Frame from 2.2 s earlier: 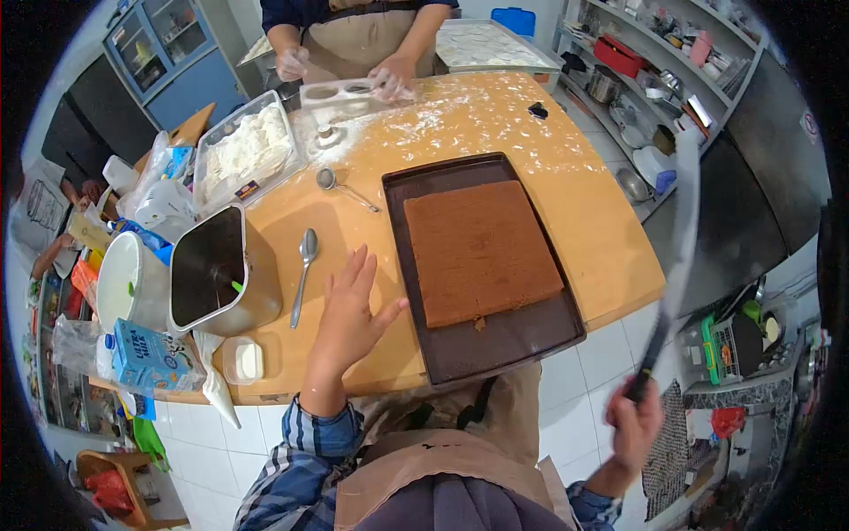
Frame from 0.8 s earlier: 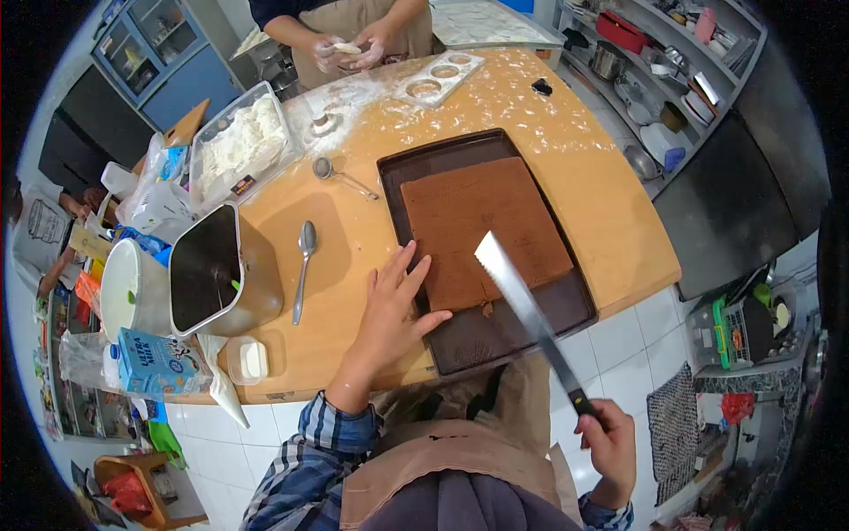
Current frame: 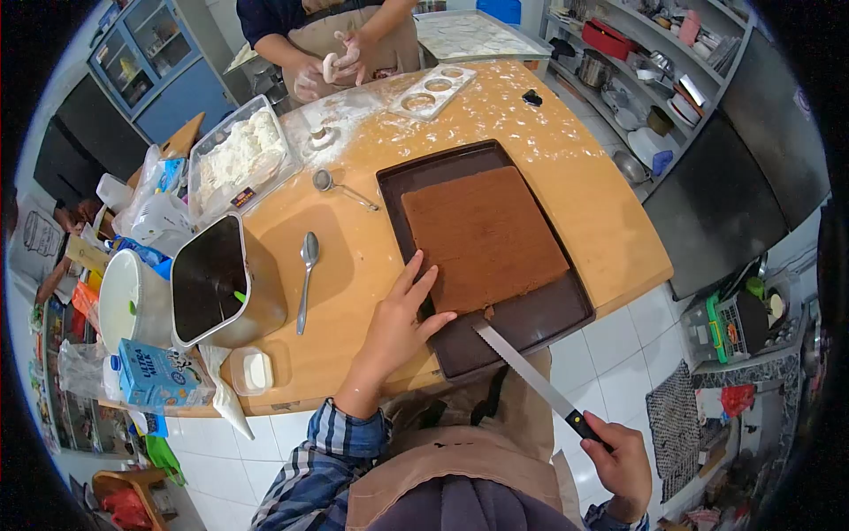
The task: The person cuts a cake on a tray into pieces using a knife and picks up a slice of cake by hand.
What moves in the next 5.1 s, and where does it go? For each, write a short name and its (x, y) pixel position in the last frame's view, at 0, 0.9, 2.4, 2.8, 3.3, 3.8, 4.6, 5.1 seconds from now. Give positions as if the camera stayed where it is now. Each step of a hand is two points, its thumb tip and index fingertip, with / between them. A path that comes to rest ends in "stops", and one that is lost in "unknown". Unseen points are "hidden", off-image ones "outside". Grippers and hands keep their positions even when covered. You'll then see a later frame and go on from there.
long serrated knife with black handle: (541, 385) (535, 380) (519, 373) (514, 368) (512, 363) (522, 378) (511, 362) (510, 365)
left hand: (451, 320)/(434, 270) (444, 324)/(448, 272) (447, 323)/(455, 271) (446, 322)/(456, 271) (447, 323)/(459, 268) (445, 322)/(459, 269) (444, 322)/(459, 266) (445, 326)/(458, 274)
right hand: (583, 446)/(588, 414) (580, 439)/(579, 413) (567, 436)/(566, 413) (559, 433)/(556, 410) (551, 431)/(556, 401) (566, 442)/(564, 422) (539, 426)/(545, 397) (539, 429)/(545, 399)

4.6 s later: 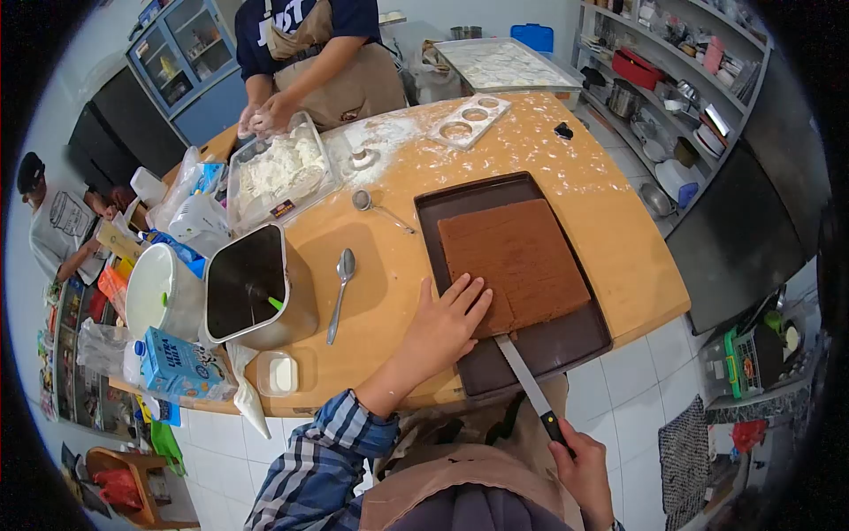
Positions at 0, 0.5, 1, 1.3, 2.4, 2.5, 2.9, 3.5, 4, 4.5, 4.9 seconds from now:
long serrated knife with black handle: (529, 385) (528, 387) (526, 388) (516, 378) (550, 393) (574, 388) (619, 311) (631, 298) (564, 332) (534, 404) (528, 394)
square slice of chocolate cake: (491, 313) (487, 318) (490, 316) (491, 315) (454, 320) (440, 301) (415, 295) (434, 296) (412, 312) (430, 323) (432, 324)
right hand: (551, 447)/(559, 420) (550, 450)/(559, 421) (560, 451)/(562, 436) (545, 438)/(548, 411) (615, 468)/(615, 441) (622, 464)/(623, 435) (592, 379)/(604, 368) (599, 369)/(602, 363) (581, 422)/(585, 403) (559, 474)/(565, 440) (548, 467)/(556, 434)

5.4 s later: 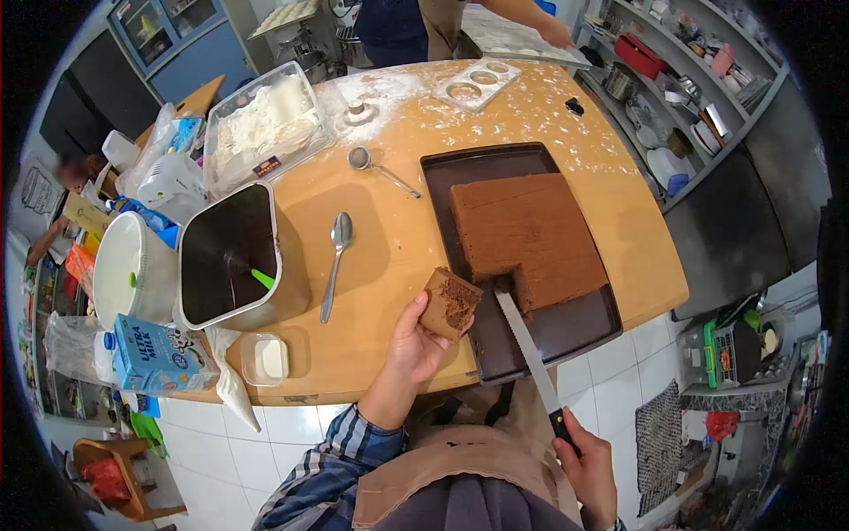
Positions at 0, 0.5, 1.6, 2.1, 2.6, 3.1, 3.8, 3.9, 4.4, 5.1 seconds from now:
long serrated knife with black handle: (537, 368) (579, 337) (579, 328) (576, 320) (587, 209) (547, 234) (555, 231) (557, 232) (529, 248) (576, 231)
square slice of chocolate cake: (448, 304) (451, 306) (469, 335) (480, 335) (492, 342) (495, 345) (492, 344) (493, 345) (489, 342) (486, 339)
left hand: (418, 293)/(442, 279) (414, 303)/(445, 279) (416, 333)/(478, 277) (434, 341)/(478, 275) (466, 348)/(489, 281) (474, 352)/(492, 284) (468, 352)/(490, 286) (467, 350)/(490, 285) (468, 346)/(489, 283) (454, 342)/(487, 281)
right hand: (557, 444)/(568, 409) (586, 433)/(596, 412) (584, 412)/(593, 391) (586, 399)/(595, 388) (547, 326)/(547, 318) (518, 321)/(517, 317) (519, 318)/(520, 311) (521, 319)/(524, 313) (525, 328)/(525, 320) (549, 327)/(553, 316)

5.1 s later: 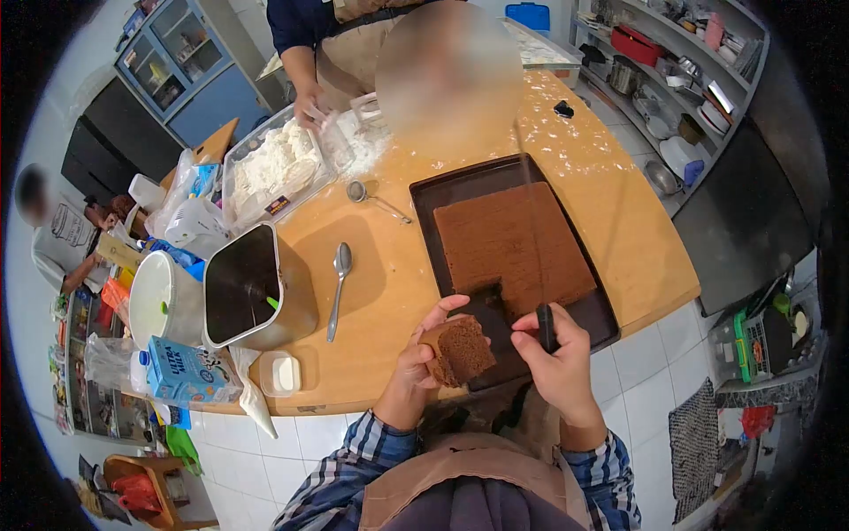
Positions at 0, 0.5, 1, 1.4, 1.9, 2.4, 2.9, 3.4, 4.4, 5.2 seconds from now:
long serrated knife with black handle: (537, 239) (549, 317) (491, 332) (481, 340) (466, 348) (484, 334) (455, 358) (450, 369) (453, 373) (524, 324)
square slice of chocolate cake: (458, 350) (448, 322) (455, 324) (458, 323) (447, 323) (430, 318) (430, 321) (434, 324) (441, 325) (440, 317)
left hand: (421, 352)/(462, 296) (424, 324)/(440, 287) (437, 323)/(433, 290) (448, 321)/(433, 297) (423, 310)/(438, 293) (388, 301)/(426, 291) (399, 326)/(421, 297) (414, 343)/(415, 300) (425, 352)/(419, 296) (410, 313)/(424, 295)
right hand: (516, 337)/(520, 326) (549, 410)/(554, 390) (532, 417)/(545, 395) (530, 417)/(541, 386) (530, 421)/(537, 391) (530, 415)/(539, 386) (525, 427)/(531, 395) (533, 433)/(534, 399) (535, 433)/(536, 399) (547, 411)/(557, 386)

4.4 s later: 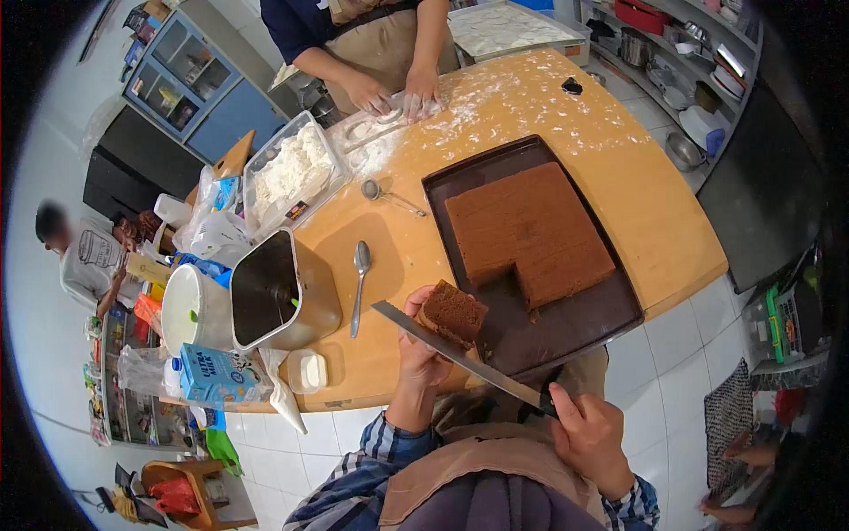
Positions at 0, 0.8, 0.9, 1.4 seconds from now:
long serrated knife with black handle: (468, 364) (537, 311) (540, 309) (514, 348)
left hand: (434, 343)/(430, 288) (422, 305)/(438, 287) (425, 307)/(440, 288) (425, 317)/(439, 291)
right hand: (554, 424)/(551, 388) (563, 401)/(573, 375) (564, 400)/(574, 375) (541, 412)/(551, 382)

